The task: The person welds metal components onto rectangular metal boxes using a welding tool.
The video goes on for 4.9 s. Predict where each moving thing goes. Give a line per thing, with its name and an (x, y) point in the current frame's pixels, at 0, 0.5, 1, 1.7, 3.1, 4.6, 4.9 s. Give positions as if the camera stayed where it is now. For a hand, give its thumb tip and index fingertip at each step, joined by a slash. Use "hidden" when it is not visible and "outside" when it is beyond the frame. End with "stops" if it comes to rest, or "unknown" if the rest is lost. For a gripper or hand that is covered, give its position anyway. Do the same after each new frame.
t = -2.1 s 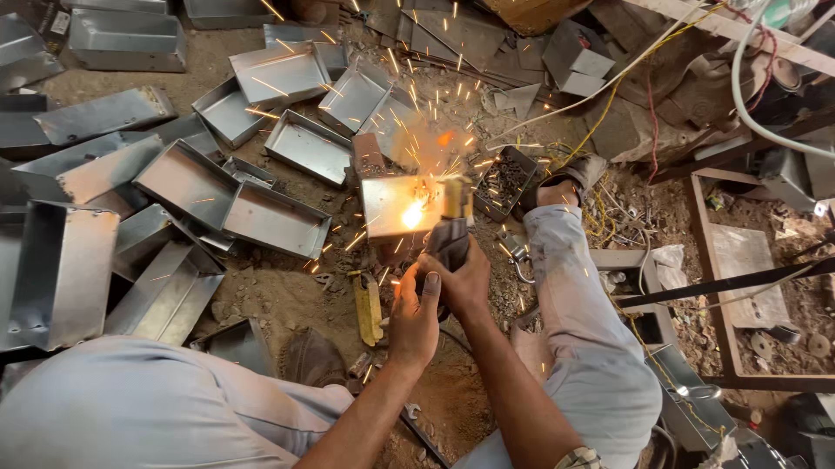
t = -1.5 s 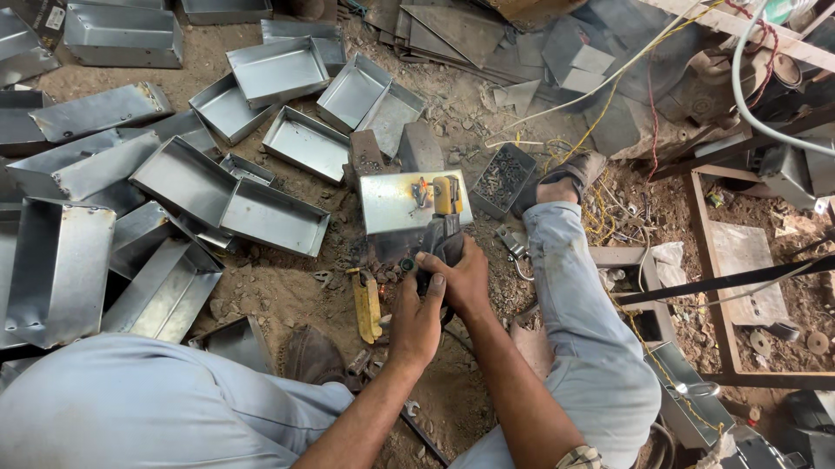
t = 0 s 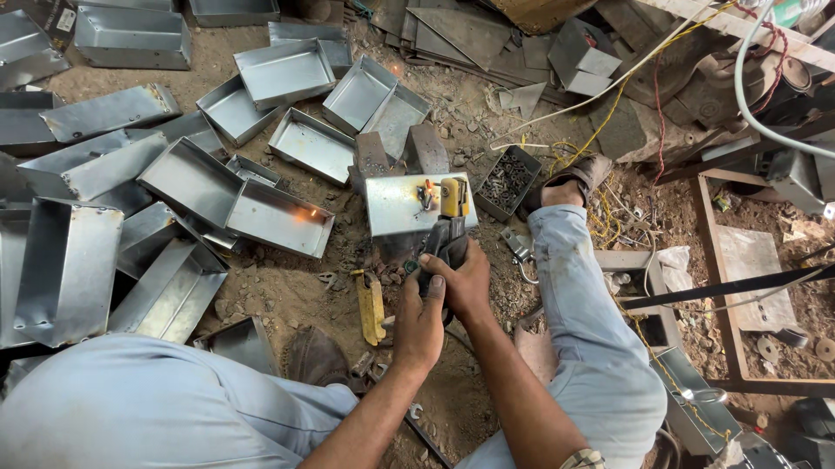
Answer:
yellow and black welding electrode holder: (451, 228) (447, 227) (447, 227) (489, 240) (464, 300) (469, 303) (469, 304)
left hand: (437, 278)/(429, 264) (436, 279)/(426, 269) (432, 281)/(421, 265) (466, 294)/(460, 283) outside/(436, 427) outside/(432, 437) outside/(433, 438)
right hand: (426, 259)/(440, 249) (423, 259)/(439, 254) (421, 257)/(438, 253) (461, 273)/(477, 267) (456, 320)/(475, 313) (463, 322)/(479, 315) (462, 323)/(481, 315)

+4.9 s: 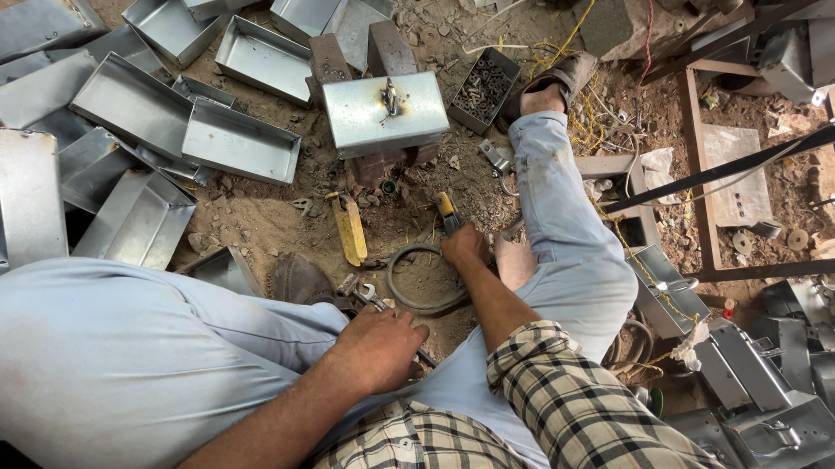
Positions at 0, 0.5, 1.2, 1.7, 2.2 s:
yellow and black welding electrode holder: (451, 221) (452, 221) (452, 222) (454, 220) (477, 209)
left hand: (405, 365)/(415, 338) (407, 369)/(414, 338) (412, 375)/(414, 341) (421, 380)/(418, 343) (418, 367)/(416, 325)
right hand: (445, 239)/(463, 231) (445, 240)/(463, 232) (446, 240)/(463, 233) (445, 237)/(466, 231) (477, 202)/(467, 214)

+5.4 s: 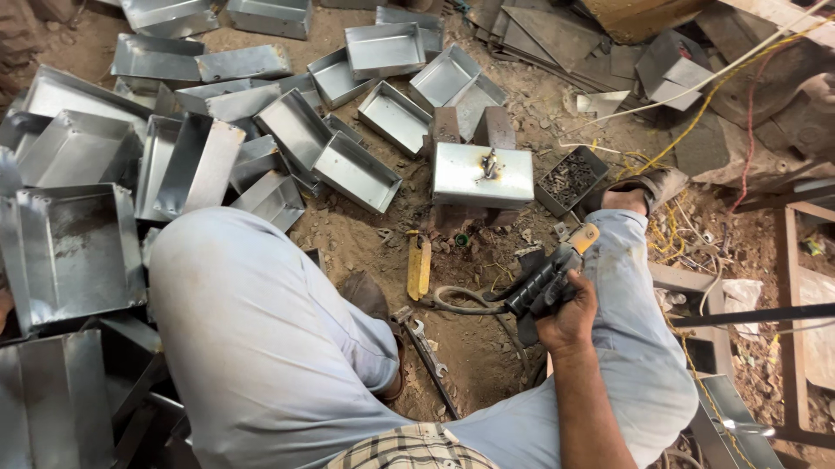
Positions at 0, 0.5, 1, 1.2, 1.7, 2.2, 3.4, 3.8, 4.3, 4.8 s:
yellow and black welding electrode holder: (556, 266) (563, 267) (562, 259) (546, 254) (550, 248) (543, 243) (544, 243) (545, 244) (537, 249) (547, 239)
small metal bracket with a hole: hidden hidden hidden (392, 164) (470, 190) (458, 205) (466, 202) (462, 203) (454, 190) (456, 188)
right hand: (572, 271)/(553, 269) (578, 274)/(556, 275) (570, 274)/(548, 272) (552, 274)/(535, 273) (555, 272)/(538, 271) (550, 268)/(534, 267) (545, 269)/(526, 263) (545, 270)/(525, 263) (540, 276)/(523, 271) (541, 269)/(532, 250)

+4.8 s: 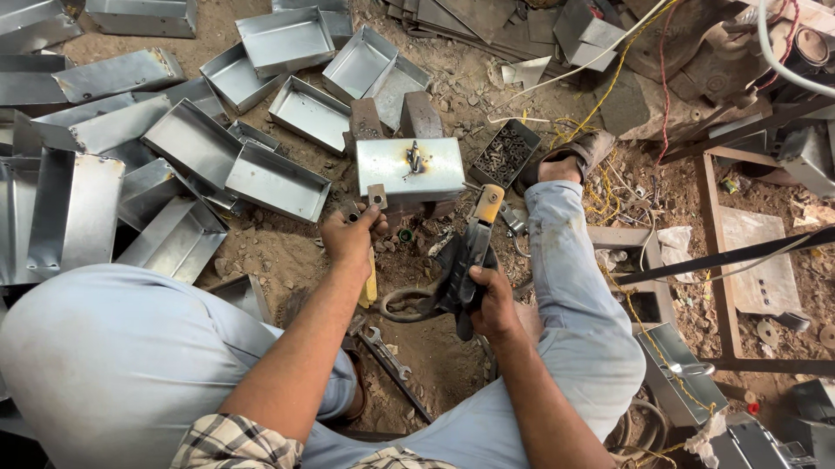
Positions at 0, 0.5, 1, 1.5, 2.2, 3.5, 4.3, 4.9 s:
yellow and black welding electrode holder: (476, 238) (430, 225) (409, 209) (403, 211) (407, 210) (413, 207) (402, 211) (413, 209)
right hand: (474, 272)/(464, 252) (412, 273)/(433, 231) (394, 253)/(417, 223) (387, 254)/(415, 219) (389, 253)/(425, 213) (393, 246)/(421, 210) (382, 254)/(403, 223) (376, 245)/(403, 207)

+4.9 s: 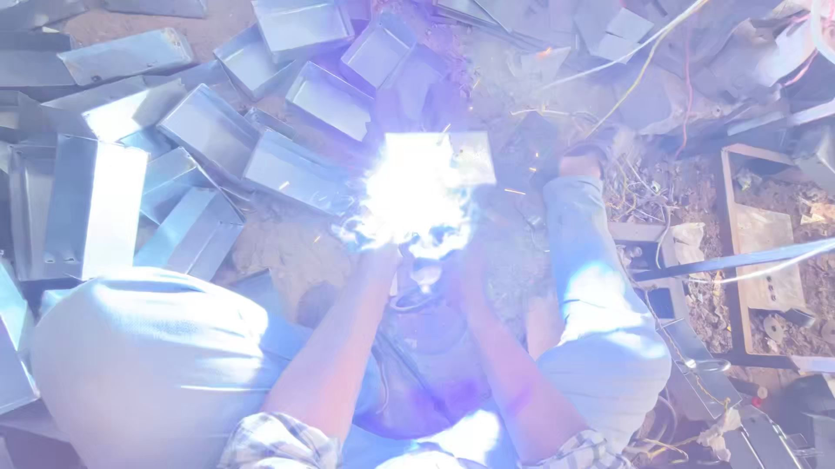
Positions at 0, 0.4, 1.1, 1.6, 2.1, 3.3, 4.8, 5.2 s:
yellow and black welding electrode holder: (456, 214) (462, 213) (456, 225) (453, 227) (451, 227) (452, 229) (543, 230) (552, 237)
small metal bracket with a hole: (379, 211) (377, 210) (419, 286) (424, 289) (427, 293) (424, 293) (455, 283) (486, 264)
left hand: (407, 201)/(397, 206) (411, 203)/(396, 210) (447, 286)/(437, 289) (454, 295)/(442, 290) (455, 294)/(442, 293) (451, 295)/(440, 289) (454, 294)/(454, 272) (470, 272)/(468, 254)
right hand: (417, 248)/(444, 211) (435, 250)/(473, 213) (429, 265)/(452, 239) (426, 264)/(451, 235) (431, 270)/(470, 231) (431, 264)/(456, 233) (530, 264)/(533, 240) (543, 260)/(541, 248)

